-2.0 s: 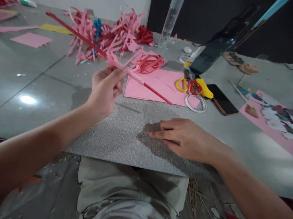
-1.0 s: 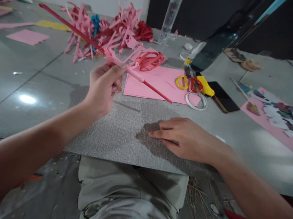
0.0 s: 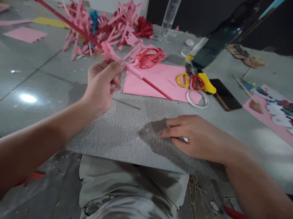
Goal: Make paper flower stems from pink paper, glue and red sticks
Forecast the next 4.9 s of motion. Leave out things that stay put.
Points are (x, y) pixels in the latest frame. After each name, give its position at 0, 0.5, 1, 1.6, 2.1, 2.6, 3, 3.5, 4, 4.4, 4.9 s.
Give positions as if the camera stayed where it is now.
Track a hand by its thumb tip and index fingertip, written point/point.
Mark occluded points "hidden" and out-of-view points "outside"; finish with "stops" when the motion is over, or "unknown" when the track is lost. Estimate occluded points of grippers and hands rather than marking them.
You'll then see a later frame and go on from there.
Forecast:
red stick wrapped with pink paper: (114, 57) (114, 57) (114, 57) (115, 55) (115, 57) (94, 43) (92, 42) (95, 42) (97, 45) (98, 47) (93, 44)
small folded pink paper piece: hidden hidden hidden hidden hidden hidden hidden (167, 87) (164, 86) (163, 88) (172, 77)
left hand: (122, 61)/(118, 74) (123, 61)/(118, 73) (123, 61)/(117, 74) (125, 58)/(116, 74) (126, 59)/(116, 75) (108, 47)/(101, 67) (107, 44)/(101, 68) (106, 47)/(100, 69) (109, 48)/(103, 69) (110, 48)/(103, 69) (105, 46)/(100, 67)
right hand: (172, 135)/(158, 138) (174, 130)/(159, 132) (169, 132)/(150, 131) (168, 129)/(158, 131) (187, 109)/(176, 106) (165, 105)/(165, 90) (154, 97)/(150, 90) (163, 92)/(163, 81) (166, 88)/(166, 79) (165, 90)/(161, 87) (181, 79)/(174, 77)

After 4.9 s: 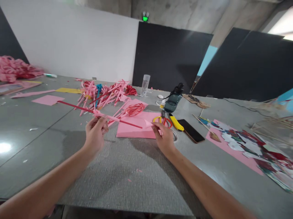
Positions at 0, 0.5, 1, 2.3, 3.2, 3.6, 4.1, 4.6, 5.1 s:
red stick wrapped with pink paper: (102, 116) (98, 114) (91, 109) (94, 112) (96, 113) (95, 112) (93, 112) (93, 112) (96, 113)
small folded pink paper piece: (149, 125) (149, 130) (147, 143) (131, 172) (132, 178) (156, 182) (137, 172) (166, 182) (137, 187)
left hand: (108, 116)/(104, 126) (105, 114)/(101, 125) (98, 109)/(93, 121) (102, 111)/(97, 121) (103, 111)/(97, 122) (103, 110)/(96, 122) (102, 109)/(96, 121) (102, 109)/(96, 122) (104, 111)/(98, 123)
right hand: (154, 126)/(151, 124) (150, 133)/(144, 128) (145, 153)/(138, 145) (131, 174)/(128, 163) (132, 177)/(126, 168) (158, 180)/(148, 170) (140, 176)/(128, 167) (171, 183)/(155, 177) (147, 204)/(127, 196)

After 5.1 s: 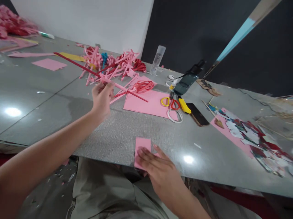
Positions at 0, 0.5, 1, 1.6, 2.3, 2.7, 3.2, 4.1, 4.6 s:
red stick wrapped with pink paper: (107, 80) (105, 79) (104, 78) (106, 79) (107, 80) (107, 80) (106, 80) (115, 84) (123, 90)
small folded pink paper piece: (144, 153) (168, 122) (164, 119) (158, 129) (140, 135) (152, 148) (136, 151) hidden hidden
left hand: (115, 80)/(109, 93) (113, 79)/(107, 92) (114, 78)/(108, 91) (116, 79)/(108, 91) (116, 80)/(109, 93) (117, 80)/(108, 92) (116, 79)/(109, 93) (124, 86)/(120, 94) (132, 96)/(125, 101)
right hand: (152, 165)/(135, 158) (175, 119)/(170, 113) (172, 123)/(162, 115) (157, 134)/(153, 126) (138, 142)/(133, 139) (157, 155)/(146, 154) (133, 163)/(126, 158) unknown

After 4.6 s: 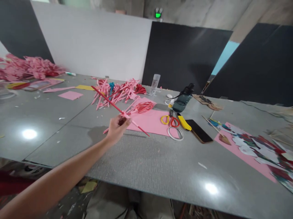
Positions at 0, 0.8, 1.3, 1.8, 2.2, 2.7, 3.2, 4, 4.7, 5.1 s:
red stick wrapped with pink paper: (125, 114) (136, 107) (132, 112) (134, 115) (131, 112) stops
left hand: (131, 119)/(127, 123) (140, 109)/(136, 115) (138, 113)/(136, 121) (139, 116)/(136, 123) (136, 114)/(134, 120) (136, 114)/(133, 122) (135, 113)/(132, 121) (137, 114)/(135, 122) (137, 114)/(135, 122) (137, 114)/(137, 119)

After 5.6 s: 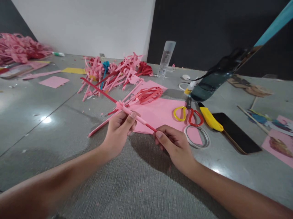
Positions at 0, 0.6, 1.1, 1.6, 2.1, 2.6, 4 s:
red stick wrapped with pink paper: (125, 109) (125, 108) (126, 108) (125, 108) (129, 108) stops
left hand: (136, 111)/(138, 119) (136, 111)/(135, 123) (137, 113)/(133, 125) (138, 113)/(131, 127) (135, 111)/(132, 126) (138, 114)/(133, 127) (140, 114)/(129, 128)
right hand: (155, 130)/(156, 141) (155, 131)/(153, 141) (151, 136)/(149, 148) (148, 140)/(149, 152) (152, 137)/(149, 149) (154, 137)/(149, 150) (150, 137)/(149, 149)

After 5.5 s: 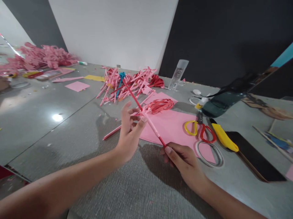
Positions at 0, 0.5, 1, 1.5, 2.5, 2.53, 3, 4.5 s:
red stick wrapped with pink paper: (146, 116) (147, 113) (151, 112) (147, 115) (143, 118) (143, 118) (146, 115) (139, 114)
left hand: (146, 117)/(140, 106) (147, 121)/(148, 107) (149, 127)/(144, 105) (144, 119)/(143, 114) (143, 115)/(149, 117) (143, 115)/(149, 117) (154, 119)/(156, 123) (133, 103)/(134, 110)
right hand: (165, 146)/(164, 159) (166, 145)/(166, 156) (168, 143)/(167, 154) (166, 143)/(167, 152) (164, 143)/(167, 151) (164, 143)/(167, 151) (165, 143)/(165, 154) (165, 143)/(163, 152)

